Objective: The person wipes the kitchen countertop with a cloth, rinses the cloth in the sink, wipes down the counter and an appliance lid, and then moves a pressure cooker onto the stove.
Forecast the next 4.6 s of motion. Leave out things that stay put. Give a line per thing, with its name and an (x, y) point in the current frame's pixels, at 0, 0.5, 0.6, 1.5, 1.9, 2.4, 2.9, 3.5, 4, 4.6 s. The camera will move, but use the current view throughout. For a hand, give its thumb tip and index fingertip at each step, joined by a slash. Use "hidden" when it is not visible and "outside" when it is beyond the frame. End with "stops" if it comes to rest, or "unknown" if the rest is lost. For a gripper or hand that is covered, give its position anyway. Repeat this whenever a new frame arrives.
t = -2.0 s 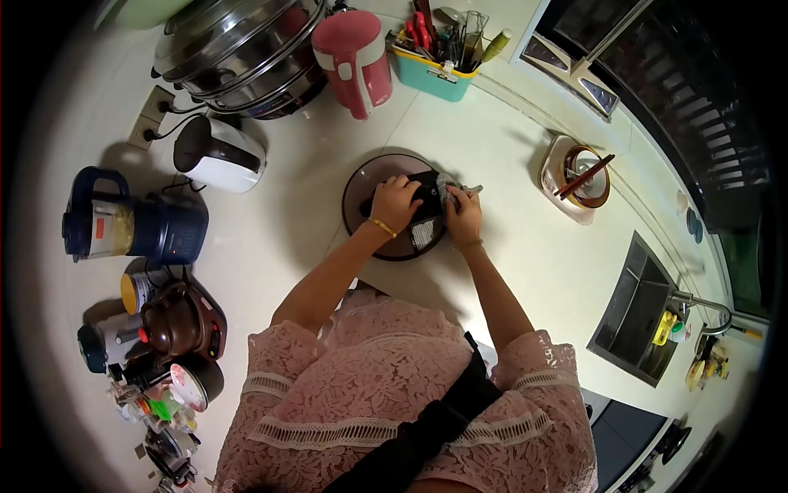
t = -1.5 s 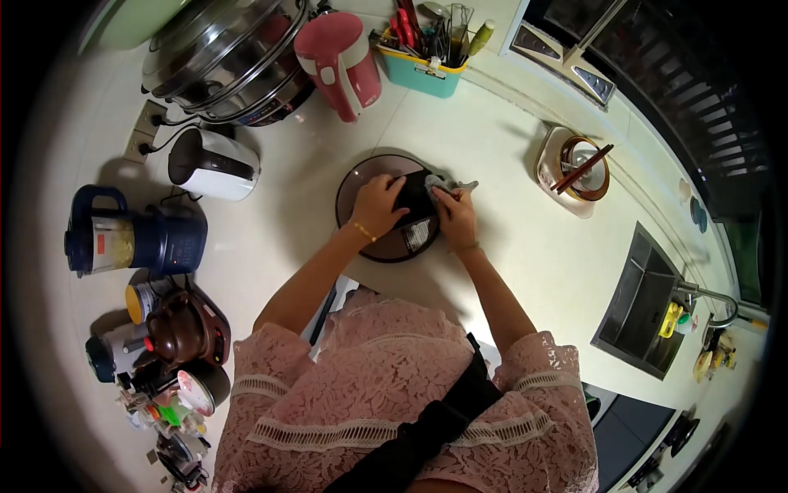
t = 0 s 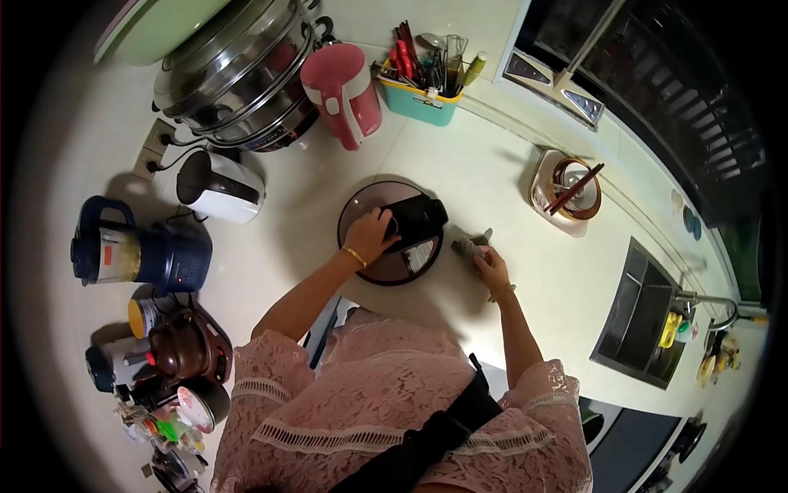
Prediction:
grey cleaning cloth: (469, 245) (478, 214) (491, 209) (486, 243) (473, 239) (519, 248) (469, 124) (332, 265) (529, 266) (502, 317)
black and mauve electric cooker lid: (390, 230) (406, 228) (414, 232) (389, 228) (380, 230) (311, 243) (296, 283) (278, 269) (372, 223) (407, 216)
left hand: (397, 238)/(389, 216) (410, 247)/(412, 222) (412, 243)/(411, 217) (367, 223)/(379, 220) (358, 229)/(370, 226) (282, 248)/(292, 244) (270, 291)/(278, 288) (254, 272)/(262, 270) (360, 214)/(338, 206) (412, 211)/(390, 197)
right hand: (474, 258)/(473, 248) (490, 211)/(486, 202) (507, 204)/(501, 197) (506, 237)/(503, 229) (469, 258)/(472, 240) (506, 259)/(519, 244) (461, 131)/(471, 116) (339, 282)/(329, 274) (516, 276)/(525, 263) (491, 338)/(497, 324)

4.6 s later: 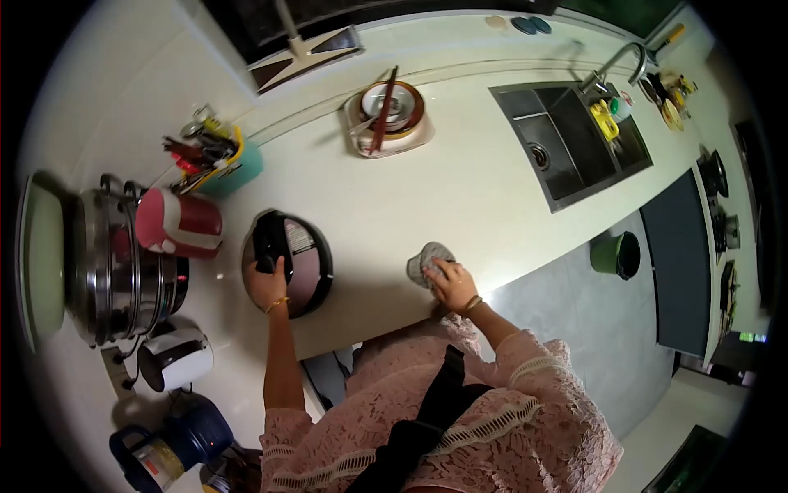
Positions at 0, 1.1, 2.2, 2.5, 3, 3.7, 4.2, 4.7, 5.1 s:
grey cleaning cloth: (428, 263) (439, 119) (376, 139) (375, 118) (306, 115) (470, 88) (526, 198) (476, 261) (581, 224)
stack of dishes with chopsticks: (389, 115) (387, 120) (333, 162) (332, 164) (331, 150) (331, 150) (331, 150) (331, 150) hidden
left hand: (280, 259)/(259, 264) (360, 152)/(356, 158) (320, 199)/(318, 192) (310, 198)/(310, 193) (315, 197)/(329, 192) (323, 186)/(336, 178) (347, 209)/(351, 206) (416, 235)/(421, 231) (529, 219)/(523, 220)
right hand: (437, 286)/(428, 271) (438, 110)/(430, 101) (374, 146)/(366, 136) (382, 121)/(376, 114) (310, 113)/(305, 125) (478, 97)/(479, 83) (522, 217)/(533, 196) (461, 299)/(459, 271) (573, 238)/(575, 228)

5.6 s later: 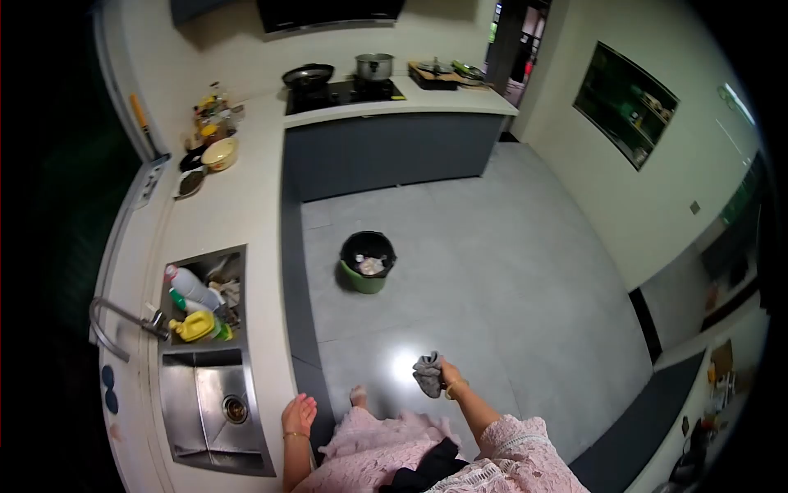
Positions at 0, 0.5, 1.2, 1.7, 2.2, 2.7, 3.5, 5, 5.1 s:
grey cleaning cloth: (428, 373) (477, 406) (524, 269) (500, 189) (497, 139) (455, 88) (487, 94) (471, 98) (471, 98)
silver pressure cooker lid with black handle: (433, 68) (433, 68) (433, 68) (433, 68) (433, 68) (433, 68) (434, 69) (371, 59) (371, 59)
left hand: (296, 397)/(302, 395) (365, 281)/(368, 284) (451, 190)/(453, 194) (433, 139)/(436, 141) (436, 111)/(438, 112) (432, 90)/(433, 91) (441, 71)/(438, 73) (387, 59)/(385, 60) (388, 58)/(385, 60)
right hand: (438, 355)/(430, 365) (487, 401)/(489, 403) (530, 264)/(530, 272) (505, 182)/(506, 187) (500, 136)/(500, 136) (459, 91)/(457, 89) (483, 98)/(483, 95) (465, 104)/(466, 99) (465, 104)/(466, 99)

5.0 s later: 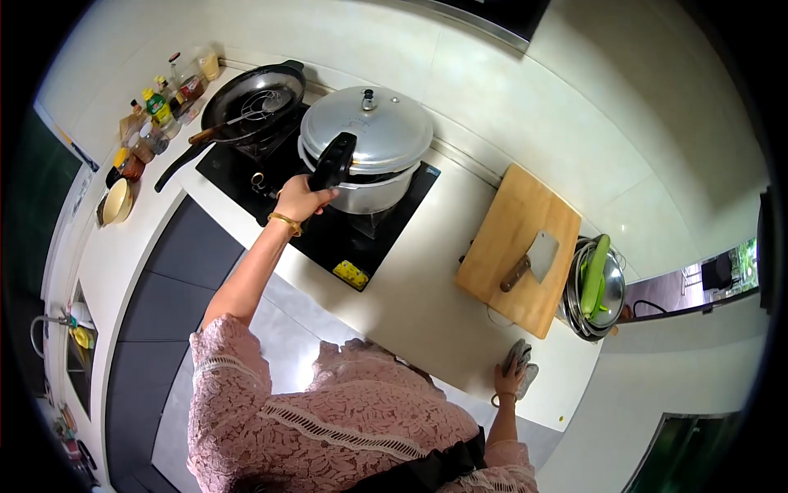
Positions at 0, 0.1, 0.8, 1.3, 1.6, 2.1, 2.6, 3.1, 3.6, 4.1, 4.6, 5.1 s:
grey cleaning cloth: (521, 366) (521, 365) (525, 359) (504, 345) (447, 329) (339, 291) (223, 293) (219, 296) (181, 374) (166, 405) (125, 395) (97, 356)
left hand: (335, 191)/(323, 196) (337, 189)/(323, 195) (353, 190)/(336, 203) (325, 222)/(294, 206) (275, 310)/(265, 302) (175, 386)/(175, 380) (179, 443)/(181, 439) (141, 417)/(144, 414) (150, 470)/(152, 467) outside (138, 489)/(139, 486) (121, 477)/(123, 475)
right hand: (495, 368)/(516, 355) (495, 368)/(516, 355) (507, 362)/(518, 352) (491, 361)/(492, 349) (444, 346)/(437, 339) (347, 298)/(340, 294) (225, 291)/(220, 290) (216, 295)/(213, 296) (178, 366)/(179, 366) (165, 402)/(163, 399) (128, 395)/(121, 387) (103, 364)/(97, 356)

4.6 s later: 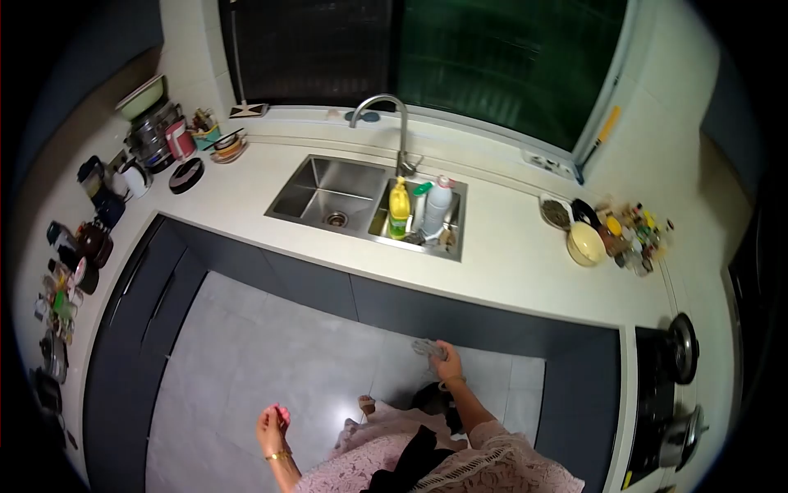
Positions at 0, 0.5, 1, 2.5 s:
grey cleaning cloth: (427, 350) (432, 268) (356, 254) (150, 268)
left hand: (270, 408)/(276, 407) (249, 349)/(255, 351) (204, 284)/(210, 285) (99, 325)/(102, 325)
right hand: (434, 358)/(438, 343) (425, 282)/(430, 268) (352, 272)/(350, 260) (149, 263)/(148, 266)

